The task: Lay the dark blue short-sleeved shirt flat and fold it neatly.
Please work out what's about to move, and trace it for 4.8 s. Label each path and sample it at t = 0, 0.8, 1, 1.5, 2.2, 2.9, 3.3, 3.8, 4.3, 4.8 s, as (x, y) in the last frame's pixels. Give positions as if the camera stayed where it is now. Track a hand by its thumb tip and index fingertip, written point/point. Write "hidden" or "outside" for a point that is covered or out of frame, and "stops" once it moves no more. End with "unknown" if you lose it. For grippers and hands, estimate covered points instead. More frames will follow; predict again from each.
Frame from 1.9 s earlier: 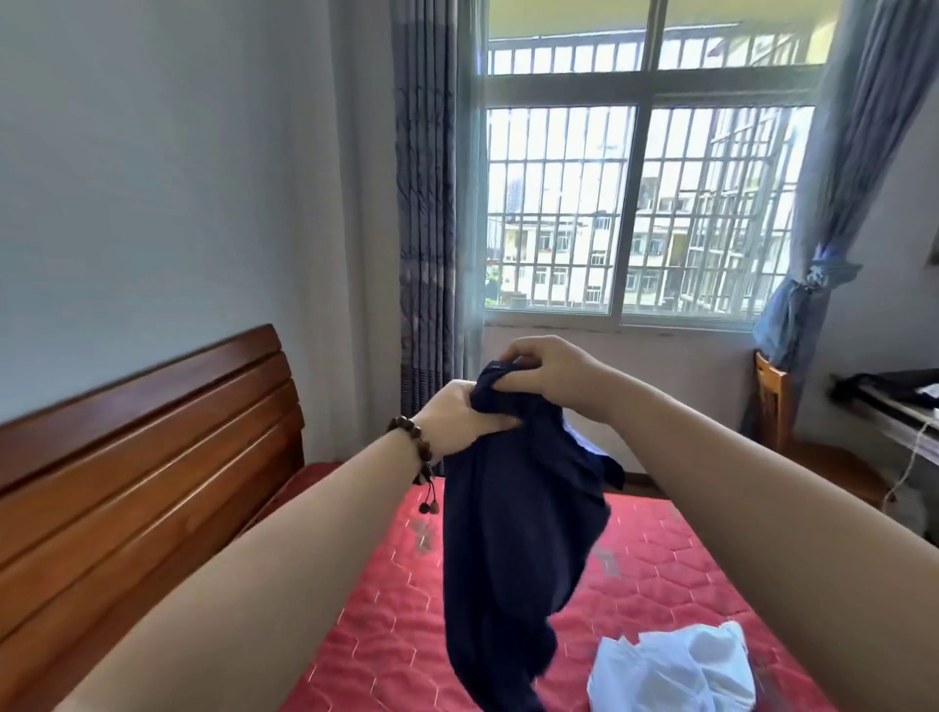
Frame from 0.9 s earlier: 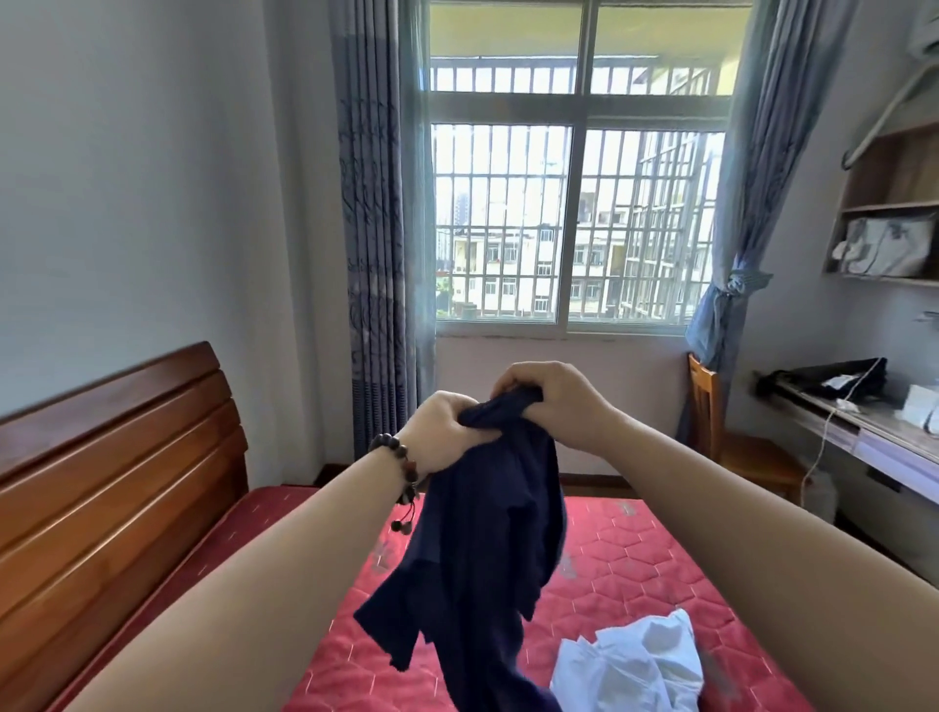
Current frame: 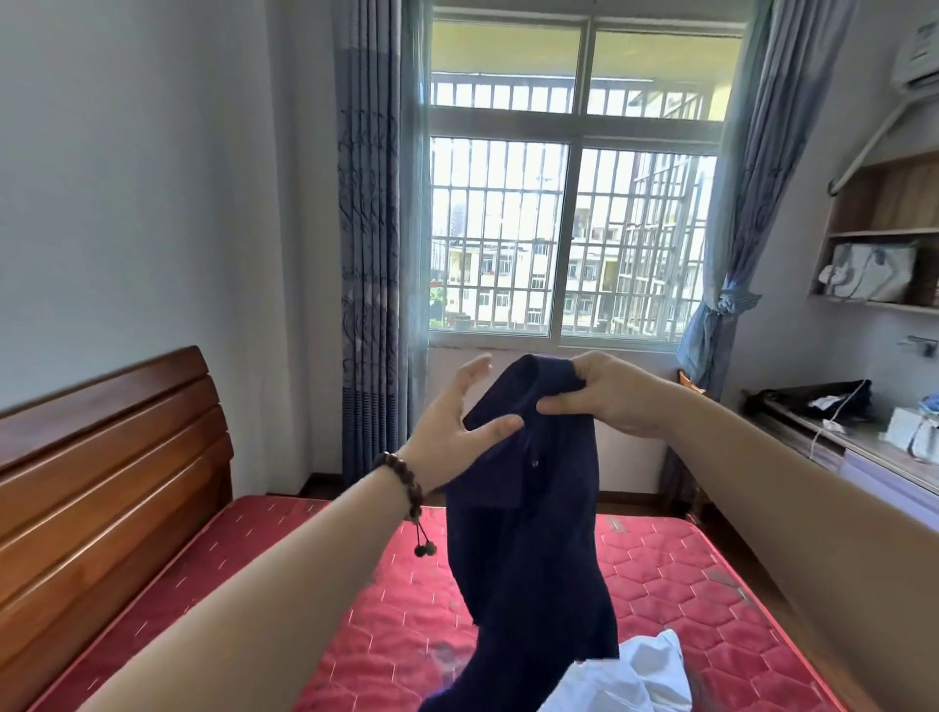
dark blue short-sleeved shirt: (528, 543) (504, 544) (513, 533) (491, 539) (457, 548) (464, 553) (451, 565) (464, 559) (433, 570) (455, 556)
left hand: (516, 418)/(495, 366) (493, 354)/(483, 382) (450, 395)/(456, 387) (406, 327)/(396, 334) (382, 356)/(369, 365) (420, 373)/(370, 378) (472, 367)/(463, 372) (471, 401)/(465, 387) (449, 419)/(429, 419) (451, 457)/(442, 462)
right hand: (535, 408)/(523, 403) (578, 369)/(564, 365) (585, 353)/(569, 353) (558, 361)/(570, 367) (559, 332)/(558, 353) (515, 368)/(528, 370) (477, 374)/(474, 376) (474, 387)/(477, 359) (466, 369)/(486, 368) (468, 333)/(487, 325)

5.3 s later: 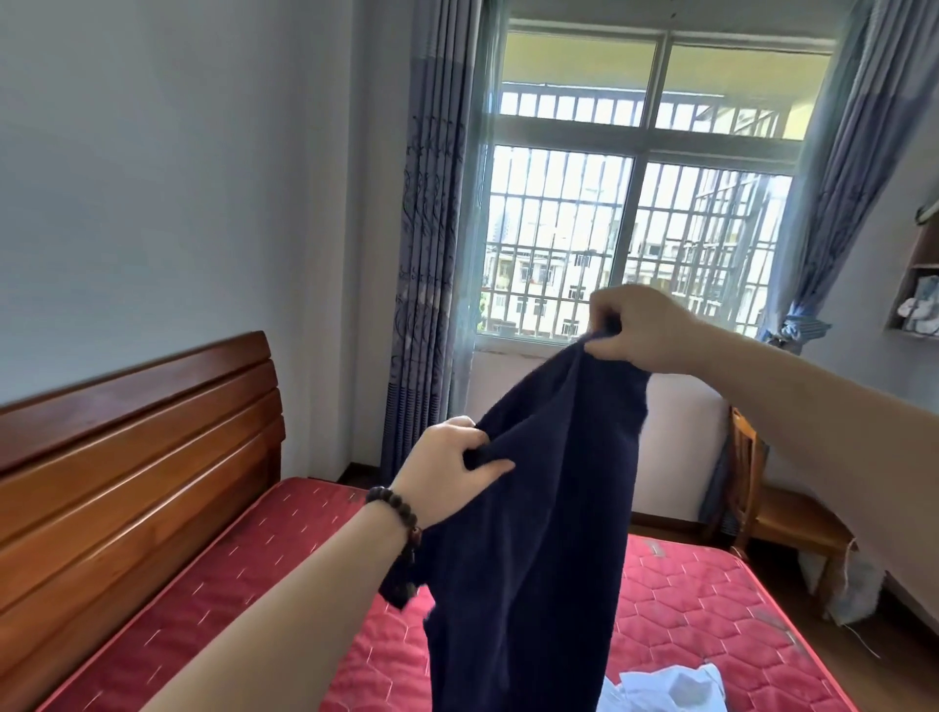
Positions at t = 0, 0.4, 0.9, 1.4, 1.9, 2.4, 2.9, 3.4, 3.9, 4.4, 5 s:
dark blue short-sleeved shirt: (536, 543) (497, 522) (463, 528) (477, 549) outside hidden hidden outside outside outside outside
left hand: (508, 461)/(487, 471) (467, 466)/(450, 480) (440, 538)/(435, 547) (415, 575)/(405, 581) (396, 610)/(381, 621) outside outside outside outside outside outside
right hand: (591, 343)/(605, 338) (553, 346)/(562, 333) (537, 335)/(526, 326) (585, 340)/(570, 332) (776, 404)/(749, 388) (813, 583)/(790, 581) outside outside (437, 684)/(435, 685) (415, 656)/(419, 658) (380, 694)/(377, 674)

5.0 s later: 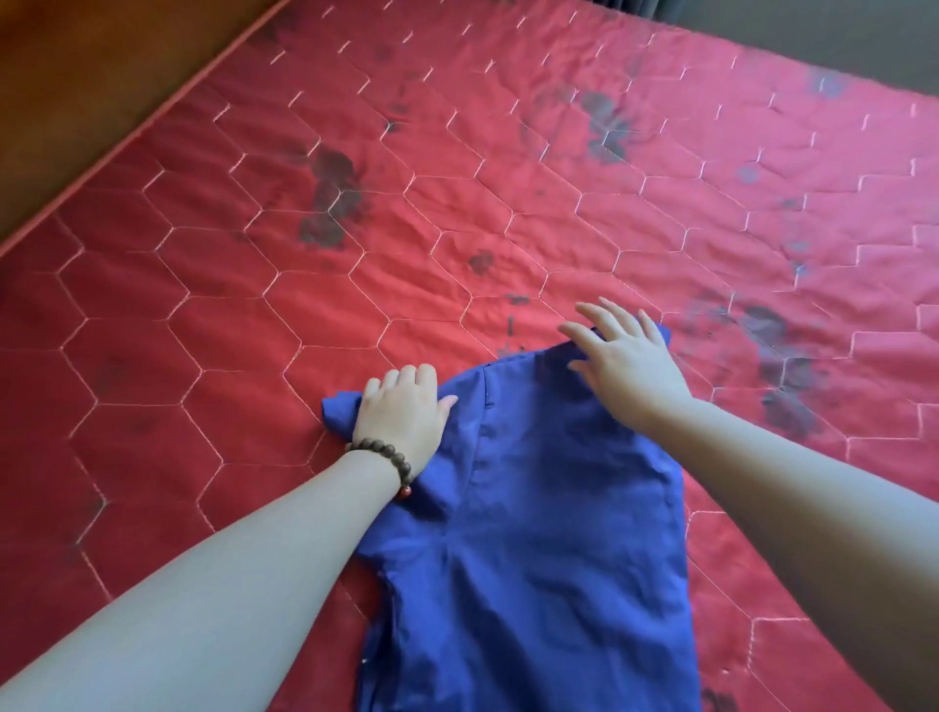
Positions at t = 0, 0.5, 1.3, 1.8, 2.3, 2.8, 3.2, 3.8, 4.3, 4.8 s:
dark blue short-sleeved shirt: (543, 587) (543, 587) (543, 587) (543, 587) (543, 587) (543, 587) (543, 587) (543, 587) (543, 587) (543, 657)
left hand: (447, 390)/(424, 385) (464, 385)/(465, 363) (521, 561)/(517, 503) outside/(501, 670) outside outside outside outside (465, 650)/(444, 566) (467, 650)/(449, 562)
right hand: (571, 361)/(564, 325) (547, 375)/(543, 345) (537, 569)/(539, 513) outside/(554, 652) outside outside outside outside (517, 634)/(542, 570) (373, 389)/(358, 347)

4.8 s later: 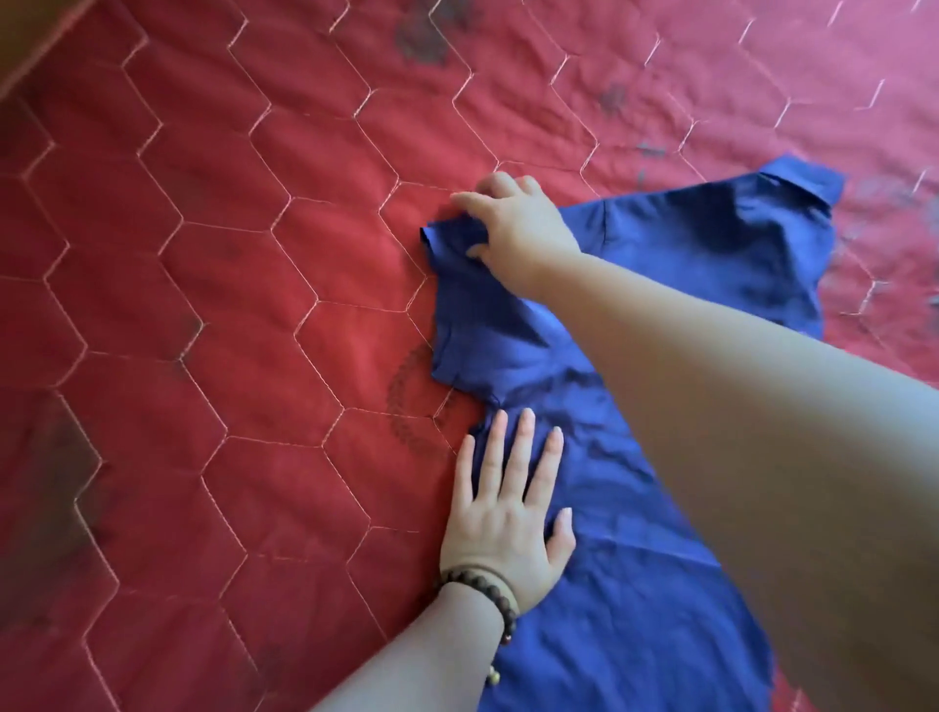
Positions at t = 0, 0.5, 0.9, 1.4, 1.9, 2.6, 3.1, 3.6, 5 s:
dark blue short-sleeved shirt: (624, 529) (641, 540) (635, 540) (618, 534) (618, 534) (618, 534) (618, 534) (618, 534) outside
left hand: (556, 511)/(545, 429) (554, 509)/(542, 428) (555, 509)/(531, 440) (510, 460)/(511, 367) (545, 439)/(549, 400) (611, 445)/(610, 367) (605, 443)/(609, 366) (602, 453)/(613, 390) outside
right hand: (475, 241)/(460, 191) (650, 323)/(631, 309) (625, 401)/(588, 371) (652, 380)/(697, 334) (687, 337)/(706, 322) (598, 273)/(602, 221) (726, 284)/(749, 235) (661, 523)/(692, 470) outside

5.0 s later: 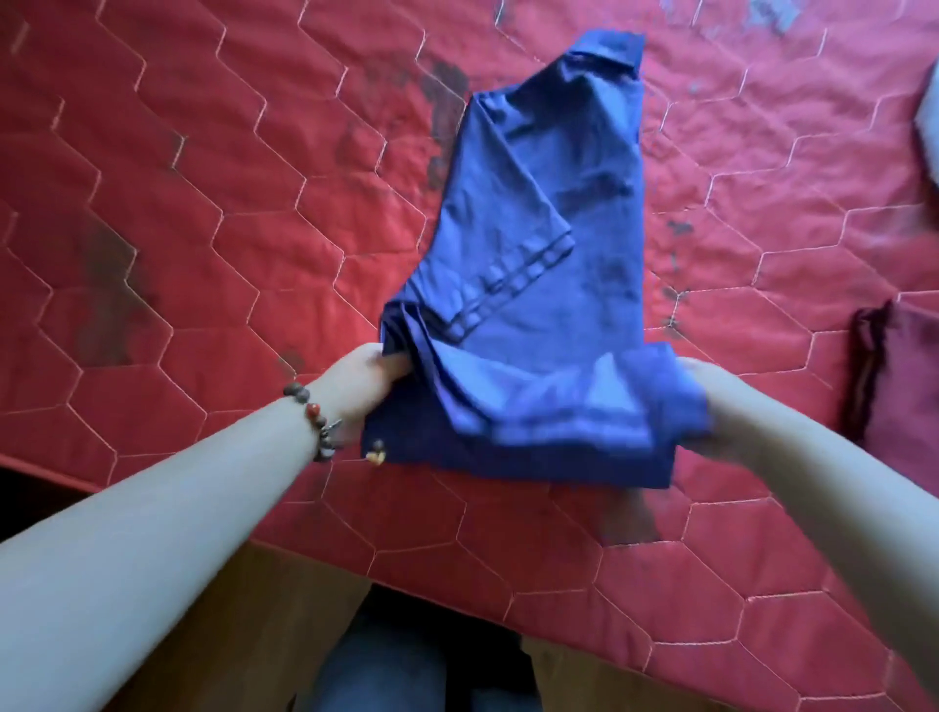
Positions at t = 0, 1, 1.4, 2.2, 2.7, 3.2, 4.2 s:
dark blue short-sleeved shirt: (528, 345) (520, 231) (518, 226) (528, 185) stops
left hand: (429, 371)/(426, 376) (419, 188)/(421, 194) (428, 132)/(432, 130) (513, 176)/(508, 127) (519, 181)/(512, 125) (515, 175)/(511, 128) (512, 242)/(504, 179)
right hand: (629, 385)/(621, 395) (623, 202)/(627, 208) (614, 129)/(620, 130) (542, 125)/(537, 84) (604, 54)/(627, 25) (574, 226)/(588, 181) (571, 288)/(604, 243)

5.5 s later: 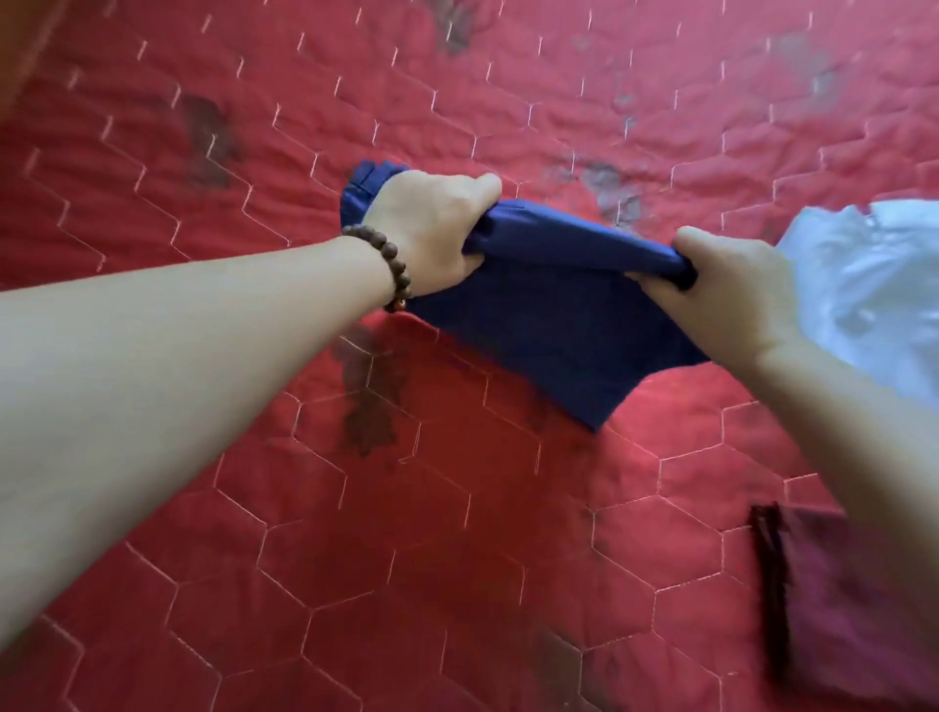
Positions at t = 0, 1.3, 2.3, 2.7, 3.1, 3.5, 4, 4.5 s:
dark blue short-sleeved shirt: (550, 286) (444, 524) (440, 529) (440, 529) (448, 527) (447, 530) (451, 526) (449, 541)
left hand: (473, 239)/(472, 215) (310, 550)/(296, 499) (372, 459)/(354, 415) (394, 476)/(375, 425) (382, 544)/(370, 493) (355, 592)/(341, 538) (340, 666)/(356, 670) (334, 581)/(342, 607)
right hand: (636, 269)/(692, 278) (446, 596)/(452, 555) (467, 483)/(455, 430) (444, 470)/(452, 424) (484, 447)/(506, 427) (498, 473)/(516, 467) (554, 639)/(564, 659) (545, 619)/(565, 633)

